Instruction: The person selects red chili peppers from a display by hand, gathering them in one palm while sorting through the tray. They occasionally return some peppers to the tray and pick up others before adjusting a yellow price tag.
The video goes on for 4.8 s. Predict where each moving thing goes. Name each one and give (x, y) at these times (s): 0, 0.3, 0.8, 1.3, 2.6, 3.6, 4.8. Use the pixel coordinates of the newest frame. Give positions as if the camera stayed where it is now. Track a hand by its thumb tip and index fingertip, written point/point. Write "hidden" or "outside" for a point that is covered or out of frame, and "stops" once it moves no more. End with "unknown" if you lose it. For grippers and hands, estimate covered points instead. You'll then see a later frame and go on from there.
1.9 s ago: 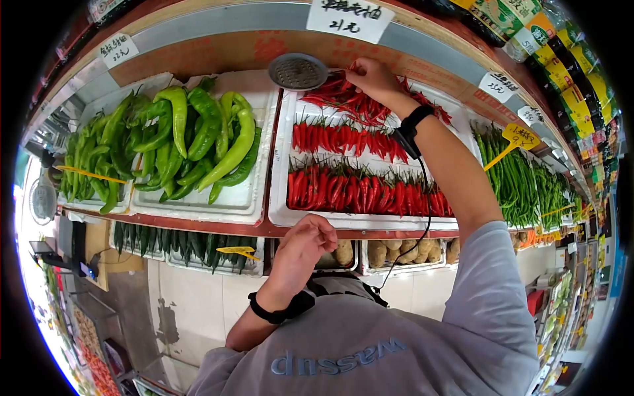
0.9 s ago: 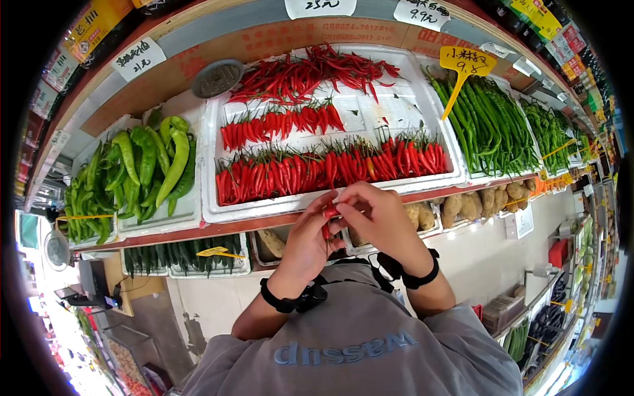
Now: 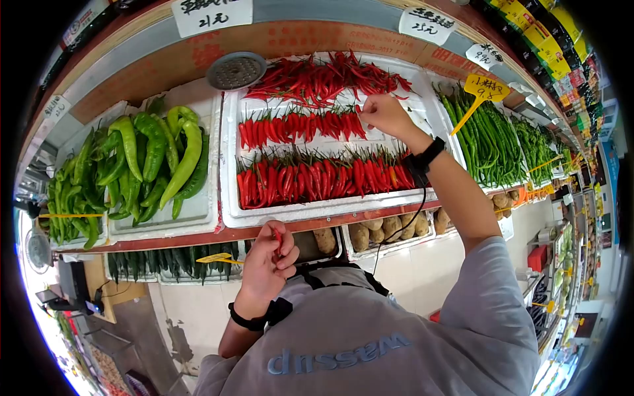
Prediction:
small bunch of red chilies: (278, 241) (282, 242) (333, 208) (317, 216) (349, 208) (363, 124) hidden
left hand: (276, 238)/(279, 230) (281, 240)/(288, 230) (331, 208)/(337, 200) (307, 215)/(315, 193) (343, 212)/(344, 197) (331, 233)/(333, 228) (252, 231)/(260, 231)
right hand: (362, 114)/(367, 114) (369, 108)/(368, 112) (349, 216)/(350, 204) (331, 214)/(328, 203) (364, 216)/(358, 202) (377, 121)/(363, 116) (317, 107)/(323, 97)

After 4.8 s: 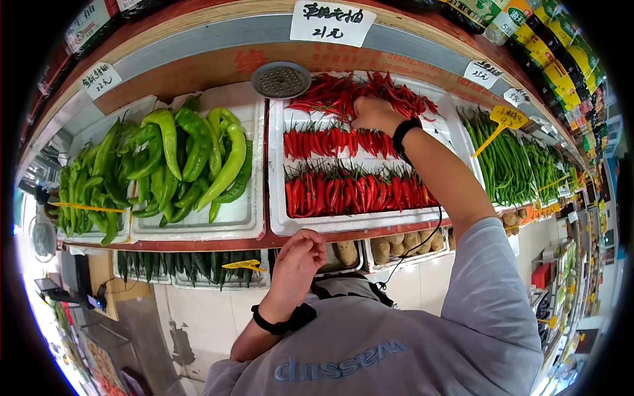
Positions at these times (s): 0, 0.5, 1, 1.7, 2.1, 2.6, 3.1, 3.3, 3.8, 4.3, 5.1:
handful of red chilies: hidden hidden hidden hidden (349, 80) (365, 61) (376, 56) (380, 61) (402, 98) (431, 232) (442, 247)
left hand: (309, 239)/(315, 240) (304, 240)/(310, 240) (303, 240)/(310, 239) (300, 241)/(307, 240) (311, 244)/(317, 243) (314, 248)/(321, 246) (315, 246)/(322, 244) (316, 245)/(322, 244) (342, 231)/(358, 224) (425, 217)/(433, 209) (438, 235)/(446, 230)
right hand: (358, 124)/(363, 115) (349, 119)/(359, 114) (351, 111)/(346, 95) (347, 95)/(340, 83) (356, 86)/(350, 69) (365, 61)/(362, 46) (365, 54)/(371, 46) (374, 49)/(381, 58) (396, 93)/(391, 107) (424, 241)/(421, 247) (469, 255)/(467, 257)

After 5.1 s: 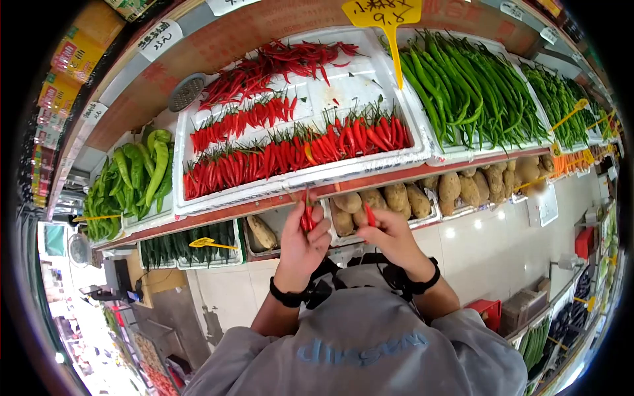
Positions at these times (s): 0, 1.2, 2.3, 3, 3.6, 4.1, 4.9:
handful of red chilies: (308, 217) (207, 233) (213, 212) (232, 207) (226, 208) (236, 201) (229, 204)
short red chili: (371, 215) (291, 107) hidden hidden hidden hidden hidden
left hand: (299, 201)/(313, 194) (203, 222)/(214, 217) (210, 201)/(219, 194) (231, 195)/(235, 190) (226, 198)/(230, 190) (223, 187)/(242, 174) (223, 192)/(230, 179)
right hand: (359, 227)/(363, 230) (289, 100)/(305, 94) (241, 122)/(250, 120) (291, 89)/(304, 94) (295, 93)/(301, 100) (253, 116)/(264, 122) (293, 85)/(299, 78)

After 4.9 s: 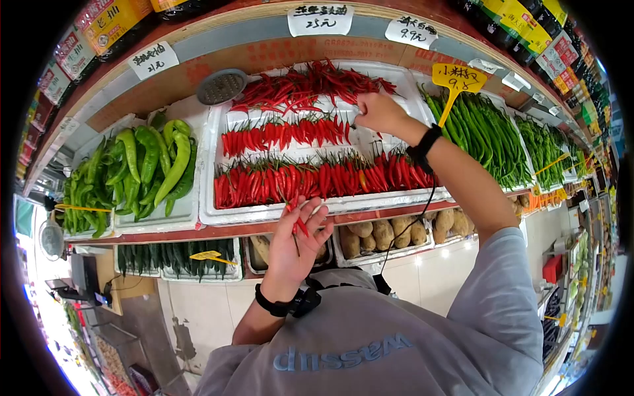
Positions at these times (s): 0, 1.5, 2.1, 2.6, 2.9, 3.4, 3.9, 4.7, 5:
handful of red chilies: (298, 221) (295, 227) (317, 231) (341, 231) (319, 234) (297, 233) (312, 235) (366, 139) (356, 132)
red chili pepper: hidden hidden hidden (351, 226) (374, 152) (348, 130) (350, 133) (350, 133) hidden
left hand: (294, 207)/(302, 195) (291, 219)/(302, 209) (311, 213)/(324, 213) (337, 220)/(347, 217) (311, 218)/(321, 213) (292, 220)/(302, 215) (306, 221)/(318, 211) (335, 226)/(306, 186) (312, 237)/(302, 204)
right hand: (359, 114)/(364, 108) (346, 124)/(347, 125) (353, 130)/(350, 132) (355, 212)/(354, 209) (384, 162)/(389, 160) (348, 131)/(356, 130) (357, 124)/(357, 122) (359, 125)/(362, 128) (351, 122)/(357, 126)

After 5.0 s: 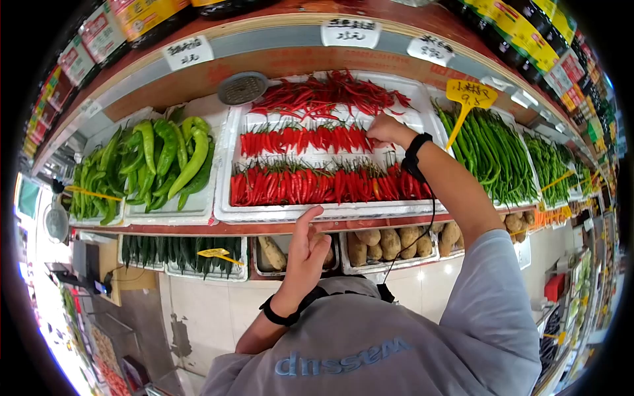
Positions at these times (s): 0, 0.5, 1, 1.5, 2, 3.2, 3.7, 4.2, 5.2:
bunch of red chilies: hidden hidden hidden hidden hidden (324, 85) (352, 68) (409, 109) (427, 252)
long red chili: hidden hidden hidden hidden hidden hidden hidden (411, 90) (427, 246)
left hand: (326, 238)/(318, 206) (330, 239)/(331, 218) (314, 238)/(319, 222) (285, 235)/(292, 227) (291, 236)/(299, 230) (270, 239)/(282, 236) (305, 230)/(316, 226) (370, 169)/(358, 128) (416, 214)/(419, 216)
right hand: (367, 132)/(372, 136) (371, 131)/(372, 133) (363, 106)/(361, 78) (361, 100)/(358, 83) (353, 91)/(347, 73) (321, 84)/(326, 81) (342, 58)/(347, 66) (399, 105)/(395, 123) (422, 255)/(418, 272)

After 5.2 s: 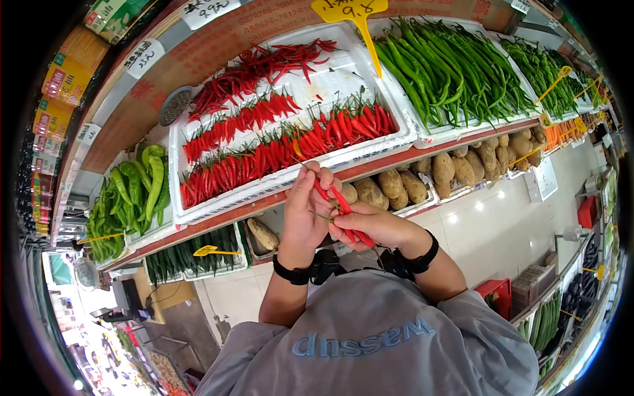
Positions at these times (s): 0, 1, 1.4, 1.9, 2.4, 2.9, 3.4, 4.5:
bunch of red chilies: (342, 210) (341, 216) (339, 216) (361, 234) (357, 228) (355, 230) hidden (263, 246)
long red chili: (343, 203) (388, 201) (375, 197) (357, 214) (360, 204) (368, 222) (346, 232) (288, 99)
left hand: (309, 169)/(318, 170) (338, 204)/(346, 197) (360, 206)/(353, 198) (346, 202)/(359, 202) (343, 199)/(359, 199) (344, 199)/(356, 203) (319, 191)/(335, 195) (256, 214)/(260, 229)
right hand: (335, 216)/(340, 235) (382, 215)/(376, 220) (369, 210)/(361, 199) (363, 219)/(365, 210) (362, 210)/(359, 202) (370, 218)/(366, 205) (351, 229)/(346, 210) (273, 80)/(285, 85)

